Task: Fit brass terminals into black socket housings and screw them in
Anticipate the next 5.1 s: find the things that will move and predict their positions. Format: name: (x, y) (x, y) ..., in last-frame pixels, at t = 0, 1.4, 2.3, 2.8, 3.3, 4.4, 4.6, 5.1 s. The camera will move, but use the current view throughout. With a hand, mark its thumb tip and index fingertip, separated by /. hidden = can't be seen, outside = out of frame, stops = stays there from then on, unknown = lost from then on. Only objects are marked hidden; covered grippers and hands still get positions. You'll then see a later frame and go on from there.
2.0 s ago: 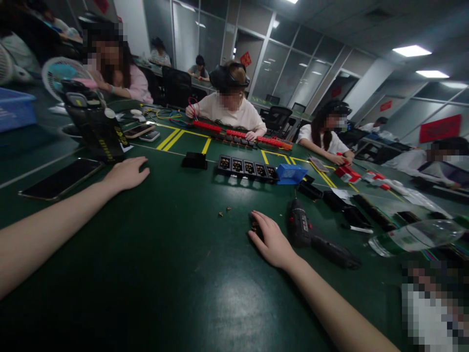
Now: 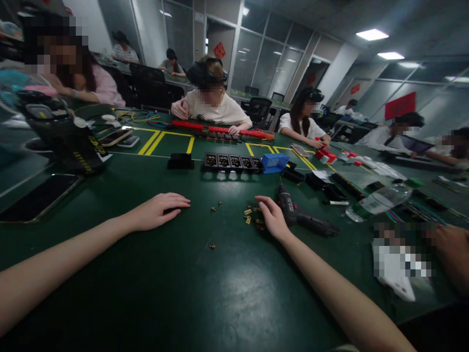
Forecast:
right hand: (259, 201)/(255, 197) (248, 215)/(252, 217) (251, 218)/(258, 218) (251, 217)/(254, 217) (253, 214)/(257, 216) (252, 214)/(256, 217) stops

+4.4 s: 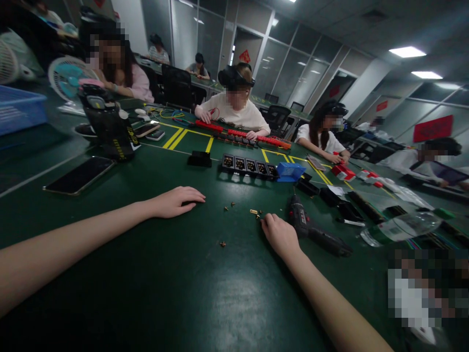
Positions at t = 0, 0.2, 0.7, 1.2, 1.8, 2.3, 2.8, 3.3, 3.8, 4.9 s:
right hand: (264, 221)/(267, 224) (263, 221)/(267, 224) (262, 219)/(264, 224) (276, 212)/(280, 225) (264, 222)/(269, 233) (293, 207)/(300, 226) (286, 208)/(288, 227) (295, 201)/(297, 221) (296, 201)/(297, 222) (255, 230)/(249, 215)

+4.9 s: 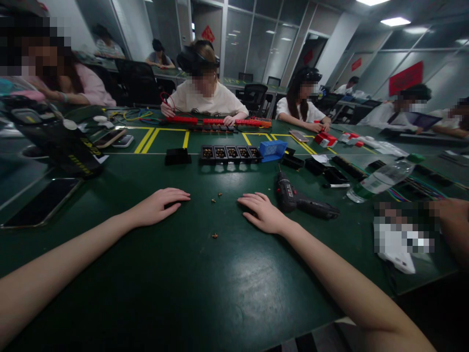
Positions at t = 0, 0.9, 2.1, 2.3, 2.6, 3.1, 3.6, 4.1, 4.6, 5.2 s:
small brass screw: (215, 237) (215, 237) (215, 237) (215, 237) (215, 237) (215, 237) (215, 237) hidden hidden (215, 226)
right hand: (244, 215)/(236, 202) (252, 202)/(253, 204) (251, 202)/(259, 208) (250, 202)/(262, 208) (249, 204)/(263, 210) (254, 202)/(266, 212) (255, 205)/(256, 210) (254, 208)/(260, 217) (256, 207)/(258, 210) (254, 206)/(260, 214)

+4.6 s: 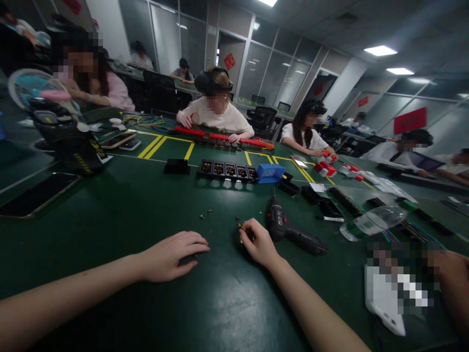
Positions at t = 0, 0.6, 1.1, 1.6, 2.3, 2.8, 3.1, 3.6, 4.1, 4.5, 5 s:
brass terminal plate: (240, 226) (245, 226) (207, 227) (202, 237) (201, 236) (200, 237) (198, 241) (197, 244) (197, 243) stops
left hand: (194, 263)/(211, 252) (195, 250)/(200, 247) (192, 242)/(196, 241) (192, 240)/(196, 240) (194, 236)/(197, 237) (194, 240)/(196, 240) (194, 243)/(193, 247) (193, 247)/(190, 250) (194, 247)/(191, 249) (193, 243)/(186, 250) (192, 240)/(190, 247)
right hand: (242, 231)/(243, 235) (240, 230)/(246, 239) (208, 234)/(209, 236) (207, 240)/(206, 243) (204, 239)/(202, 239) (201, 241)/(200, 242) (199, 245)/(199, 245) (198, 245)/(201, 253) (198, 245)/(200, 250) (198, 246)/(202, 252) (199, 246)/(198, 246)

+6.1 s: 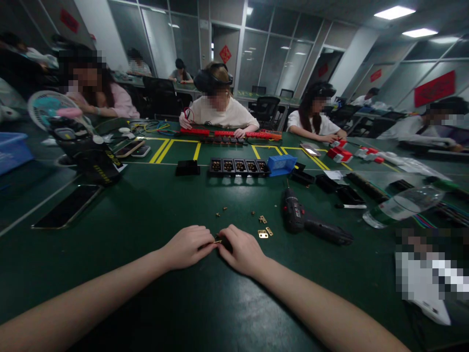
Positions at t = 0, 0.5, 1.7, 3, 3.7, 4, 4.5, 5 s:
black socket housing: (188, 168) (188, 168) hidden (196, 205) (199, 194) (193, 200) (181, 221) (187, 218)
left hand: (215, 245)/(210, 250) (213, 242)/(203, 250) (202, 177)/(189, 171) (195, 189)/(203, 197) (205, 196)/(201, 186) (199, 214)/(198, 193) (179, 226)/(181, 206) (169, 226)/(172, 212)
right hand: (220, 246)/(219, 239) (219, 246)/(219, 241) (223, 242)/(222, 236) (220, 247)/(215, 224) (219, 247)/(217, 227) stops

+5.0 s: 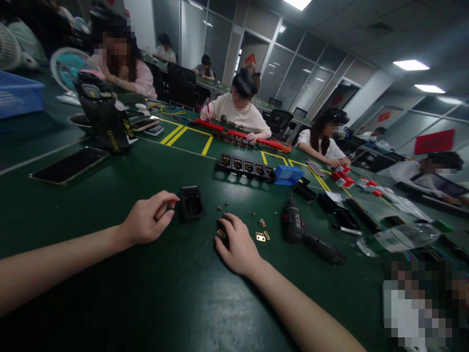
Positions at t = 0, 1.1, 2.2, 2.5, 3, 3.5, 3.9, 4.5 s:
black socket housing: (192, 203) (194, 239) (193, 215) stops
left hand: (174, 206)/(178, 194) (175, 230)/(200, 224) (189, 225)/(196, 205) stops
right hand: (217, 239)/(218, 222) (218, 238)/(218, 221) (227, 226)/(223, 213) (220, 226)/(223, 204) (223, 233)/(217, 230) (221, 240)/(214, 229) (209, 253)/(206, 230) (222, 231)/(224, 215)

